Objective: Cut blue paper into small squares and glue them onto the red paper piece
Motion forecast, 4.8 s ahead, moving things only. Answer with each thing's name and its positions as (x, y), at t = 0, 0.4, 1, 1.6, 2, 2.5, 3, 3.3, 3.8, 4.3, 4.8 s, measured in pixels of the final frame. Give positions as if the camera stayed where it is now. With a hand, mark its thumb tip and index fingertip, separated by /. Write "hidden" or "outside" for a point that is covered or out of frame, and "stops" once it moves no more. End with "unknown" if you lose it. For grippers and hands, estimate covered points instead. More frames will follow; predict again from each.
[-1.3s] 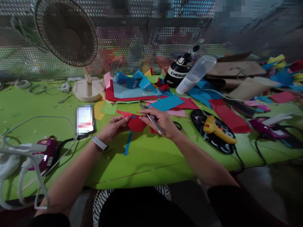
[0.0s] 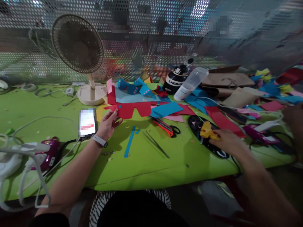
red notched paper piece: (131, 110) (131, 110) (131, 112) (138, 113) (139, 113) (139, 114) (139, 114) (138, 113) (138, 113) (136, 113) (129, 108)
yellow hot glue gun: (208, 132) (219, 124) (148, 120) (149, 126) (149, 126) (148, 126) (148, 126) (148, 126) (148, 126) (159, 118) (168, 113)
left hand: (118, 112)/(115, 112) (119, 112)/(115, 113) (119, 113)/(117, 115) (125, 116)/(122, 118) (125, 116)/(124, 118) (125, 116)/(123, 118) (125, 116)/(124, 118) (126, 116)/(124, 118) (126, 116)/(124, 118) (125, 116)/(124, 118) (117, 110)/(114, 112)
right hand: (208, 136)/(212, 136) (214, 130)/(222, 125) (141, 129)/(146, 126) (143, 135)/(146, 133) (142, 135)/(147, 133) stops

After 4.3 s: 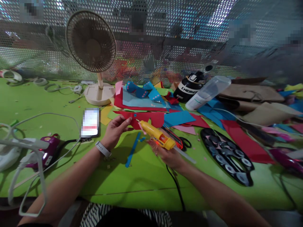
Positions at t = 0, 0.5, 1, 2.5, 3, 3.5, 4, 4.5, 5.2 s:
red notched paper piece: (144, 119) (137, 112) (136, 111) (134, 112) (136, 114) (137, 114) (136, 114) (136, 116) (138, 116)
metal tweezers: (162, 155) (162, 155) (162, 155) (173, 144) (169, 136) (167, 138) (165, 145) (162, 171) (166, 171)
yellow hot glue gun: (171, 129) (182, 123) (218, 143) (222, 151) stops
small blue paper square: (142, 140) (142, 140) (142, 140) (142, 140) (142, 140) (142, 140) (142, 140) (138, 166) (140, 164)
left hand: (132, 120)/(129, 122) (124, 113)/(119, 115) (124, 112)/(118, 114) (123, 112)/(119, 114) (125, 113)/(120, 115) (126, 113)/(120, 115) (125, 114)/(120, 116) (126, 115)/(121, 116) (127, 115)/(122, 117)

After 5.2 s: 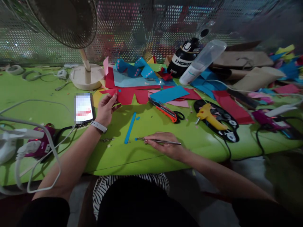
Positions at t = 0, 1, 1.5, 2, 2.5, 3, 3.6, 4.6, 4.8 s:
red notched paper piece: (129, 95) (129, 95) (129, 96) (130, 96) (130, 97) (141, 105) (141, 104) (142, 101) (142, 101)
metal tweezers: (160, 141) (160, 142) (161, 141) (163, 138) (167, 134) (167, 110) (165, 107) (197, 142) (197, 141)
small blue paper square: (136, 139) (137, 139) (137, 137) (139, 135) (141, 131) (140, 108) (167, 135) stops
left hand: (118, 95)/(114, 98) (118, 95)/(114, 99) (118, 95)/(114, 98) (119, 95)/(115, 99) (120, 96)/(116, 99) (133, 104)/(129, 106) (136, 108)/(128, 108) (133, 104)/(126, 104) (133, 104)/(126, 104)
right hand: (148, 142)/(144, 141) (149, 144)/(145, 142) (150, 142)/(145, 140) (150, 139)/(146, 138) (154, 134)/(149, 132) (151, 111)/(147, 110) (151, 106)/(149, 106) (183, 138)/(178, 137) (182, 138)/(178, 137)

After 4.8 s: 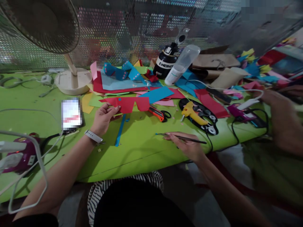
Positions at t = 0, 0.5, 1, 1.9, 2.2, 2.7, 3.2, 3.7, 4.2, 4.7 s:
metal tweezers: (182, 139) (174, 123) (146, 108) (148, 106) (149, 104) stops
small blue paper square: (156, 134) (149, 120) (121, 104) (121, 105) stops
left hand: (120, 108)/(115, 108) (122, 109)/(116, 110) (123, 109)/(117, 109) (123, 110)/(117, 110) (123, 110)/(118, 110) (123, 110)/(117, 110) (123, 110)/(118, 110) (124, 111)/(120, 112) stops
right hand: (169, 136)/(166, 136) (156, 122)/(151, 120) (133, 107)/(128, 107) (134, 105)/(131, 104) (135, 102)/(134, 103) (136, 103)/(135, 103) (137, 100)/(138, 101) (137, 102)/(138, 103) stops

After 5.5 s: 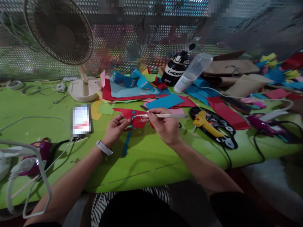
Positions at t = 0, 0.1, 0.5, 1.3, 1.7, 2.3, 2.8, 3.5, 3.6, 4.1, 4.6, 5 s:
metal tweezers: (161, 115) (162, 116) (162, 116) (164, 117) (168, 114) (149, 115) (174, 111) (163, 111) stops
right hand: (147, 114)/(148, 113) (148, 114)/(148, 113) (148, 113)/(149, 113) (150, 114)/(150, 113) (154, 112)/(151, 109) (140, 118)/(136, 115) (164, 110)/(155, 103) (157, 108)/(155, 109) (156, 109)/(154, 110) (156, 107)/(154, 108) stops

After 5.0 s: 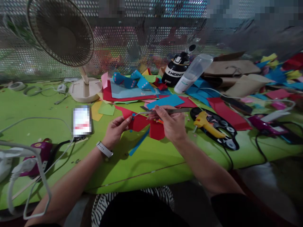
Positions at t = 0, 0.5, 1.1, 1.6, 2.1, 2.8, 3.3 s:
red notched paper piece: (143, 122) (142, 122) (139, 124) (140, 124) (139, 124) (130, 107) (133, 108)
metal tweezers: (164, 112) (164, 112) (154, 118) (151, 121) (152, 119) (159, 136) (158, 138)
small blue paper square: hidden hidden (133, 117) (133, 118) (132, 119) (119, 108) (123, 108)
left hand: (131, 119)/(132, 117) (131, 119)/(132, 117) (131, 118)/(131, 118) (130, 118)/(131, 119) (133, 121)/(132, 118) (123, 114)/(120, 112) (125, 115)/(123, 113)
right hand: (156, 107)/(153, 110) (155, 108)/(152, 110) (145, 116)/(141, 115) (143, 119)/(138, 117) (143, 118)/(136, 117) (160, 132)/(148, 129) (203, 129)/(205, 125)

